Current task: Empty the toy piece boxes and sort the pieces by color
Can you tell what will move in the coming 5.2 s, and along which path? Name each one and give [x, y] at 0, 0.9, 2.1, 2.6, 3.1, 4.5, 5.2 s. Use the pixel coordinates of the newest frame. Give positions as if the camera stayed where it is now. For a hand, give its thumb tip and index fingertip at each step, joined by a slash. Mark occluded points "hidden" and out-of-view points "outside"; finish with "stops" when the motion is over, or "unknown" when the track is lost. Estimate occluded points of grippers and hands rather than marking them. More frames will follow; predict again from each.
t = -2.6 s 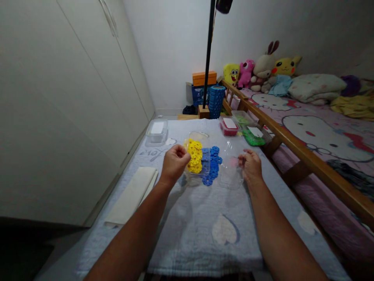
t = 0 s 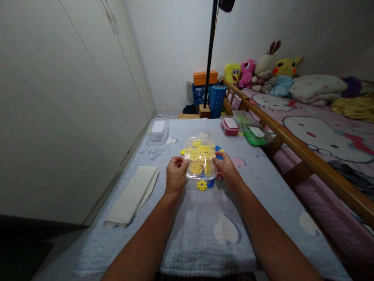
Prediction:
clear plastic box: [200, 160] [195, 155] [199, 150] [201, 150] [201, 149] [156, 121] [156, 117]
plain clear plastic lid: [200, 158] [194, 153] [199, 147] [201, 147] [201, 146] [156, 117] [156, 114]
left hand: [190, 160]/[184, 162] [184, 158]/[180, 160] [194, 162]/[187, 165] [195, 162]/[188, 165] [196, 162]/[187, 164] [148, 124]/[144, 125] [162, 133]/[159, 134]
right hand: [211, 159]/[213, 156] [204, 166]/[205, 155] [209, 162]/[212, 151] [210, 160]/[213, 150] [212, 159]/[212, 152] [209, 165]/[209, 155] [211, 165]/[210, 157]

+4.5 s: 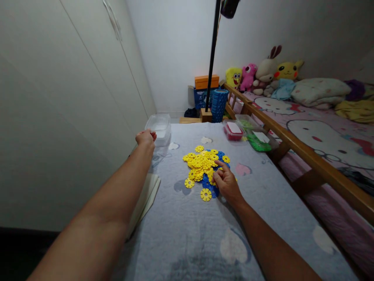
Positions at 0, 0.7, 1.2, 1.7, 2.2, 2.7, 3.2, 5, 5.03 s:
yellow flower-shaped toy pieces: [202, 165] [202, 165] [204, 165] [212, 165] [212, 166] [194, 166] stops
blue flower-shaped toy pieces: [210, 183] [210, 183] [210, 183] [222, 168] [213, 195] stops
clear plastic box: [261, 143] [261, 143] [261, 143] [261, 143] [260, 142] [257, 155] [234, 160] [223, 163] [223, 164]
clear lid with white label: [262, 137] [262, 137] [262, 137] [262, 137] [261, 137] [258, 150] [235, 155] [224, 159] [224, 159]
green flower-shaped toy pieces: [259, 144] [259, 144] [259, 144] [259, 144] [256, 142] [256, 157] [233, 164] [218, 163] [218, 163]
left hand: [150, 129]/[146, 131] [164, 138]/[161, 139] [198, 154]/[195, 149] [216, 190]/[214, 169] [204, 179]/[208, 167] [205, 177]/[208, 169] [210, 183]/[211, 175] [217, 166]/[213, 167] [217, 166]/[213, 167]
right hand: [213, 173]/[213, 162] [216, 173]/[214, 164] [209, 182]/[204, 173] [245, 152]/[246, 151] [262, 146]/[265, 146] [256, 162]/[260, 163] [238, 170]/[241, 173] [218, 169]/[219, 172] [218, 169]/[219, 172]

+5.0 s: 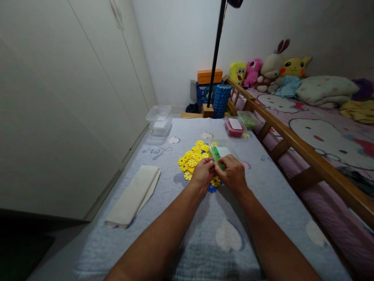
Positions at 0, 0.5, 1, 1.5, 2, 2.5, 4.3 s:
clear plastic box: [222, 158] [222, 162] [223, 165] [224, 166] [229, 168] [230, 169] [208, 156]
clear lid with white label: [223, 153] [223, 156] [222, 159] [225, 159] [237, 155] [246, 154] [220, 152]
green flower-shaped toy pieces: [217, 157] [217, 166] [219, 170] [221, 171] [226, 166] [228, 165] [205, 161]
left hand: [217, 161]/[212, 161] [213, 161]/[208, 159] [214, 166]/[207, 161] [215, 165]/[209, 161] [220, 163]/[212, 163] [220, 166]/[217, 171] [195, 160]/[192, 167]
right hand: [217, 163]/[218, 166] [220, 161]/[223, 159] [228, 148]/[230, 147] [234, 146]/[236, 143] [245, 143]/[249, 143] [258, 151]/[259, 150] [230, 149]/[233, 147]

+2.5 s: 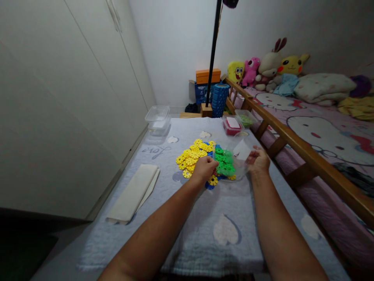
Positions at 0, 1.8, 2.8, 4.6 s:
clear plastic box: [227, 165] [204, 154] [202, 156] [149, 145]
clear lid with white label: [243, 151] [216, 150] [202, 152] [148, 141]
green flower-shaped toy pieces: [224, 162] [202, 157] stops
left hand: [217, 164]/[214, 168] [193, 157]/[190, 164] [191, 161]/[188, 169] [137, 149]/[133, 151]
right hand: [255, 148]/[256, 148] [227, 147]/[230, 145] [215, 150]/[217, 156] [211, 157]/[211, 156]

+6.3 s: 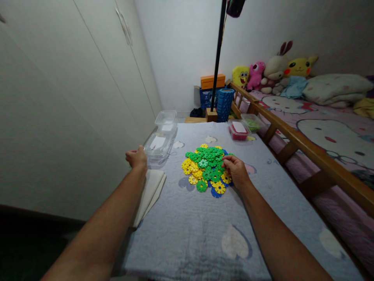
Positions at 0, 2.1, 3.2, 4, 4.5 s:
yellow flower-shaped toy pieces: [194, 172] [210, 166] [218, 189] stops
blue flower-shaped toy pieces: [216, 191] [214, 183] [227, 184] stops
green flower-shaped toy pieces: [209, 162] [215, 159] [199, 153] stops
clear plastic box: hidden [232, 149] [223, 168] stops
clear lid with white label: hidden [231, 145] [224, 163] stops
red flower-shaped toy pieces: hidden [231, 151] [221, 172] [224, 172] [221, 171]
left hand: [142, 147]/[138, 149] [209, 171]/[205, 159] [210, 163]/[209, 161] [217, 166]/[213, 167] [215, 163]/[213, 170]
right hand: [223, 161]/[224, 160] [247, 151]/[250, 151] [223, 157]/[225, 160] [236, 148]/[234, 149] [237, 147]/[235, 146]

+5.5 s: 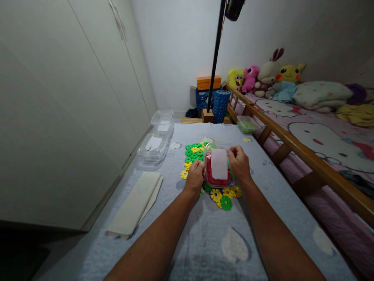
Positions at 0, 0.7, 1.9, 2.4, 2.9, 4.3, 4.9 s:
clear plastic box: [218, 169] [210, 163] [205, 141] [198, 139] [212, 159] [204, 152] [205, 147]
clear lid with white label: [219, 164] [240, 154] [234, 152] [245, 148] [214, 157] [204, 149] [205, 145]
red flower-shaped toy pieces: [217, 173] [212, 163] [223, 163] stops
left hand: [206, 162]/[203, 169] [201, 157]/[199, 165] [203, 151]/[204, 151] [198, 154]/[193, 159] [203, 160]/[199, 164] [197, 157]/[192, 162] [200, 164]/[192, 163]
right hand: [228, 150]/[229, 153] [248, 151]/[248, 152] [242, 153]/[244, 152] [242, 149]/[240, 149] [225, 152]/[223, 152] [215, 162]/[215, 151] [216, 162]/[216, 148]

